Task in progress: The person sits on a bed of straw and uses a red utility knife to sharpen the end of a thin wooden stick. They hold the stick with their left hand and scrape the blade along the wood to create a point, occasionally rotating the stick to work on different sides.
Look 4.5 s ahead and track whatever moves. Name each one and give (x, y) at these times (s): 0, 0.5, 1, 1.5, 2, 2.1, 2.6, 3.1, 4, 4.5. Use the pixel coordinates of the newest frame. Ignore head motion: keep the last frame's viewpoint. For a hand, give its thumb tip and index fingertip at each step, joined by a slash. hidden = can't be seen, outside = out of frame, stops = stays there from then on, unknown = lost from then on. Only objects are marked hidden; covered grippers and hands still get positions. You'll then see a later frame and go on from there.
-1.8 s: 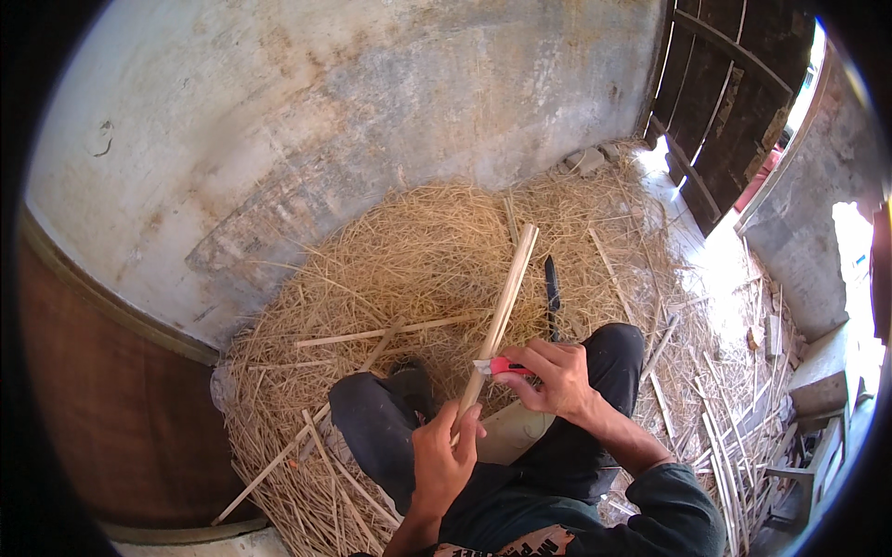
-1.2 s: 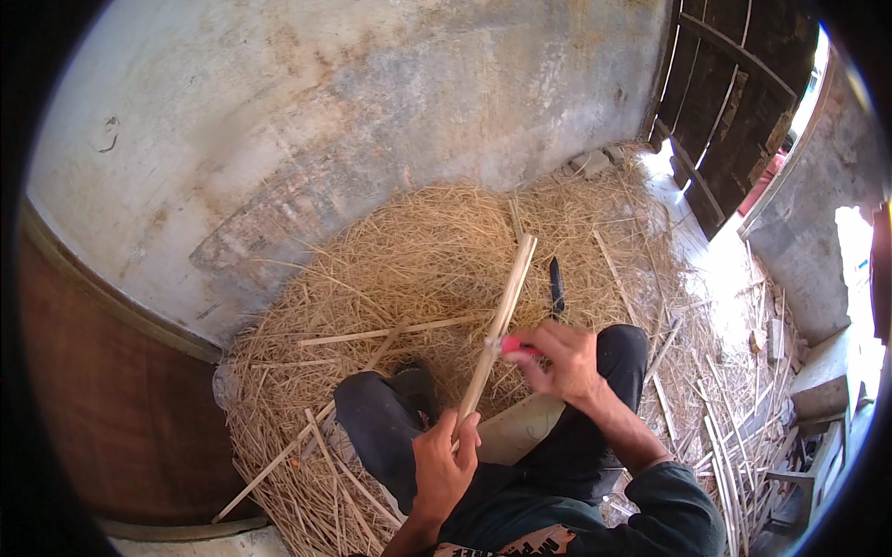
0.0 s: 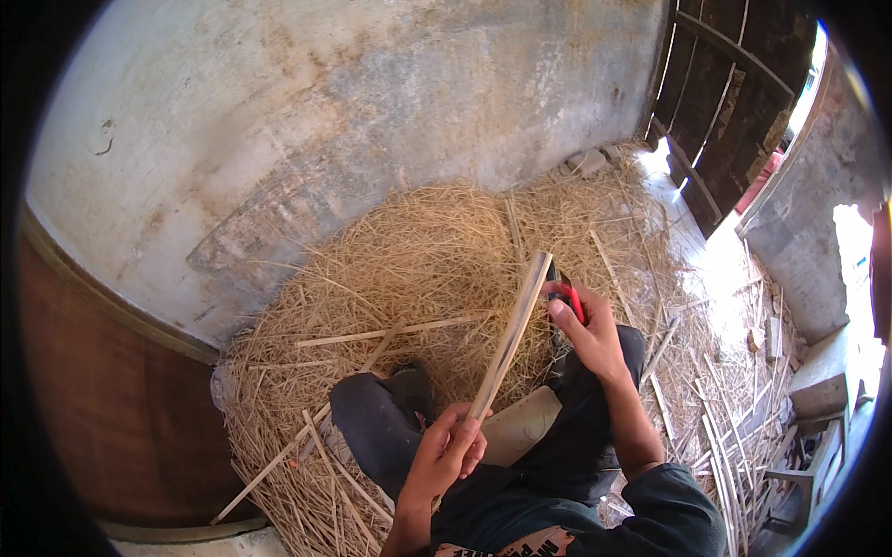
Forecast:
thin wooden stick: (505, 352) (509, 355) (505, 345) (501, 340) (496, 345) (497, 362) (487, 351) (490, 352) (482, 369) (492, 354)
red utility knife: (570, 299) (568, 314) (529, 371) (515, 378) (516, 370) (547, 325) (515, 366) (508, 377) (564, 317) (506, 385)
left hand: (475, 421)/(487, 413) (482, 401)/(487, 405) (482, 394)/(488, 406) (487, 390)/(483, 394) (479, 398)/(479, 409) (479, 410)/(478, 422) (468, 405)/(467, 412) (476, 404)/(469, 413) (461, 422)/(465, 440) (475, 406)/(477, 422)
right hand: (544, 311)/(543, 297) (533, 322)/(519, 318) (515, 386)/(523, 359) (505, 392)/(510, 364) (512, 375)/(519, 350) (536, 336)/(543, 318) (506, 375)/(511, 355) (501, 388)/(506, 363) (549, 325)/(554, 308) (497, 397)/(504, 373)

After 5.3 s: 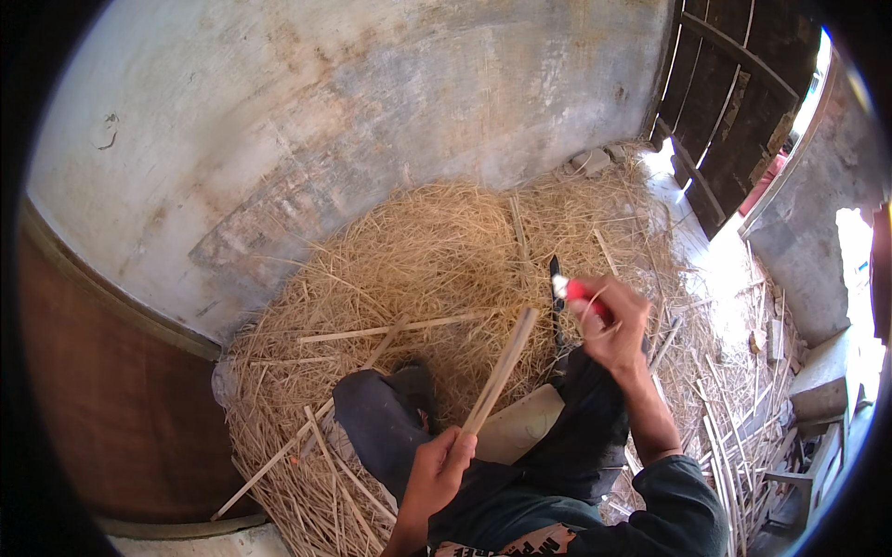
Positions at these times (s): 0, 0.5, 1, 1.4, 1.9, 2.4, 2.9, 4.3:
thin wooden stick: (491, 390) (495, 354) (498, 373) (484, 363) (494, 353) (494, 401) (484, 369) (503, 363)
red utility knife: (583, 295) (508, 385) (561, 304) (524, 360) (512, 374) (590, 256) (567, 295) (531, 370)
left hand: (469, 433)/(470, 455) (476, 404)/(477, 421) (478, 419)/(474, 436) (475, 407)/(467, 421) (480, 403)/(471, 418) (473, 439)/(466, 452) (477, 413)/(475, 417) (493, 404)/(491, 386)
right hand: (569, 301)/(576, 286) (501, 395)/(507, 371) (545, 316)/(553, 300) (515, 369)/(520, 345) (505, 384)/(513, 359) (569, 270)/(575, 255) (538, 301)/(533, 289) (517, 385)/(525, 354)

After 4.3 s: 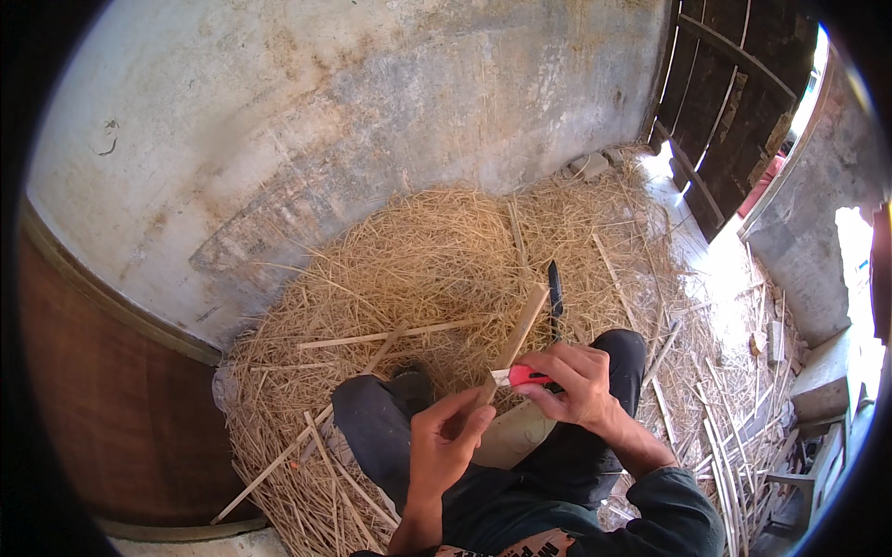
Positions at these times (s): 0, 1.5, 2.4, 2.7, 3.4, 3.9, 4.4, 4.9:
thin wooden stick: (499, 369) (488, 366) (483, 368) (488, 363) (480, 377) (488, 372) (473, 385) (483, 371)
red utility knife: (527, 376) (512, 378) (536, 352) (506, 381) (541, 349) (509, 378) (543, 339) (506, 380)
left hand: (489, 409)/(487, 391) (489, 408)/(473, 389) (472, 406)/(475, 393) (484, 404)/(474, 390) (468, 411)/(483, 403) (479, 408)/(480, 395) (466, 422)/(472, 412) (482, 414)/(472, 397)
right hand: (513, 391)/(521, 360) (503, 392)/(510, 366) (525, 360)/(532, 340) (498, 394)/(506, 368) (527, 354)/(534, 339) (500, 390)/(509, 369) (533, 343)/(538, 327) (498, 389)/(506, 370)

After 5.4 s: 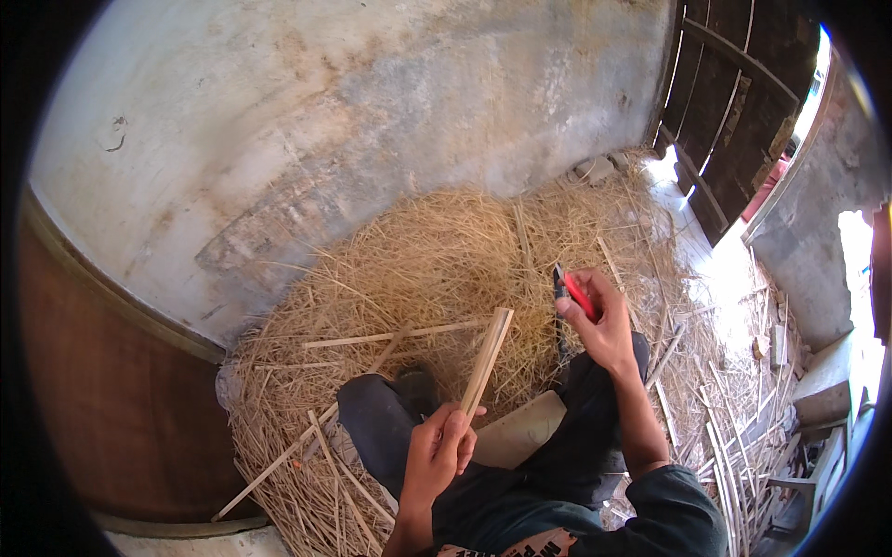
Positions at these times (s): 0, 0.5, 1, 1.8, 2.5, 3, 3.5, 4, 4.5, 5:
thin wooden stick: (477, 383) (503, 380) (487, 373) (482, 383) (478, 376) (475, 376) (477, 414) (472, 386) (471, 407) (476, 384)
red utility knife: (576, 292) (562, 326) (522, 369) (531, 334) (507, 375) (505, 368) (612, 249) (501, 381) (568, 303) (502, 383)
left hand: (460, 411)/(483, 415) (485, 406)/(502, 421) (482, 394)/(487, 409) (477, 408)/(473, 413) (469, 403)/(475, 421) (469, 409)/(471, 420) (463, 435)/(467, 453) (461, 412)/(469, 432) (458, 434)/(467, 458) (464, 411)/(473, 439)
right hand: (561, 300)/(566, 286) (526, 337)/(519, 327) (513, 382)/(520, 358) (520, 347)/(530, 328) (498, 388)/(506, 364) (498, 381)/(508, 356) (594, 257)/(598, 247) (494, 391)/(503, 369) (551, 312)/(556, 300) (497, 395)/(505, 372)

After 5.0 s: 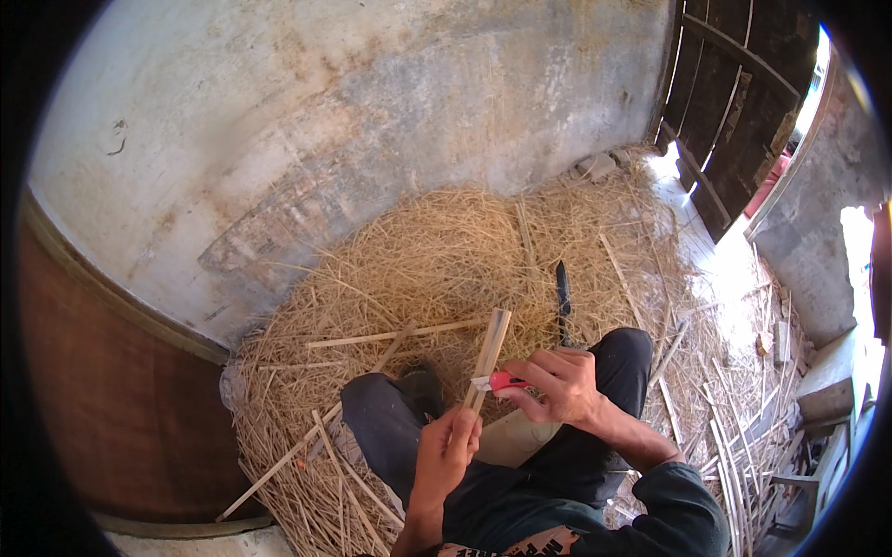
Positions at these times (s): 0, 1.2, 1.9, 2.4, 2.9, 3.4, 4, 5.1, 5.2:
thin wooden stick: (479, 382) (485, 385) (486, 381) (499, 410) (283, 455) (359, 373) (383, 287) (496, 270) (509, 271)
red utility knife: (506, 380) (513, 381) (513, 382) (599, 267) (573, 305) (541, 344) (540, 371) (550, 371) (550, 367)
left hand: (468, 408)/(477, 436) (467, 407)/(475, 435) (468, 404)/(473, 425) (473, 427)/(476, 454) (215, 473)/(224, 441) (283, 376)/(296, 358) (508, 375)/(507, 347) (496, 389)/(516, 398) (499, 392)/(520, 402)
right hand: (501, 393)/(509, 369) (507, 388)/(518, 366) (505, 392)/(513, 368) (578, 276)/(584, 266) (549, 310)/(556, 293) (521, 359)/(517, 336) (514, 374)/(505, 370) (539, 364)/(518, 360) (538, 361)/(516, 354)

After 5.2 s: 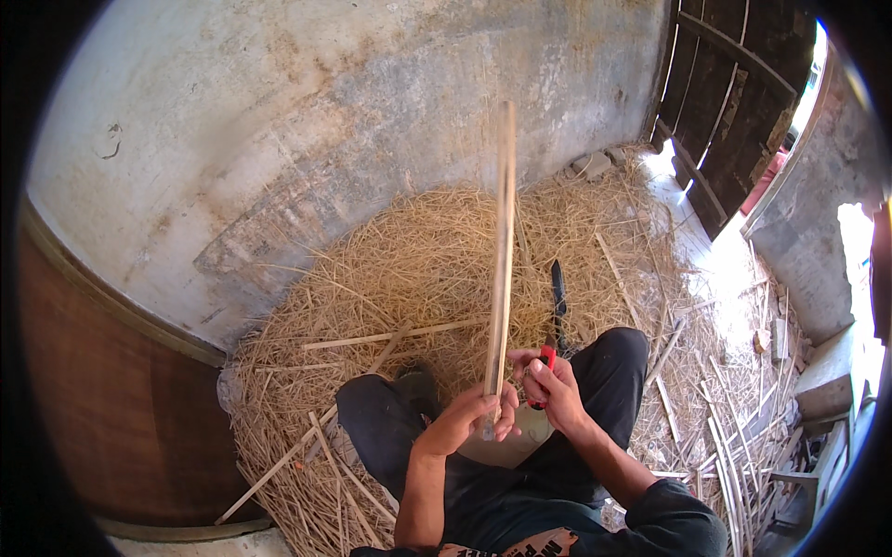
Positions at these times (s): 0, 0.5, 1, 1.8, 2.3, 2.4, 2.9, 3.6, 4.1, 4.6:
thin wooden stick: (503, 272) (540, 276) (543, 251) (523, 244) (536, 251) (532, 262) (487, 265) (521, 248) (520, 243) (517, 272)
red utility knife: (545, 368) (551, 348) (547, 346) (512, 391) (525, 376) (536, 346) (532, 367) (504, 395) (501, 395) (524, 346)
left hand: (494, 394)/(515, 403) (499, 388)/(524, 399) (503, 395)/(516, 405) (521, 397)/(512, 390) (510, 398)/(509, 407) (508, 405)/(499, 425) (498, 407)/(483, 420) (501, 401)/(497, 394) (492, 402)/(490, 400) (487, 417)/(485, 432)
right hand: (533, 362)/(511, 355) (518, 353)/(507, 339) (516, 351)/(509, 329) (510, 401)/(511, 377) (520, 385)/(524, 363) (533, 352)/(540, 333) (525, 372)/(527, 355) (503, 405)/(504, 382) (496, 406)/(503, 378) (521, 344)/(528, 327)

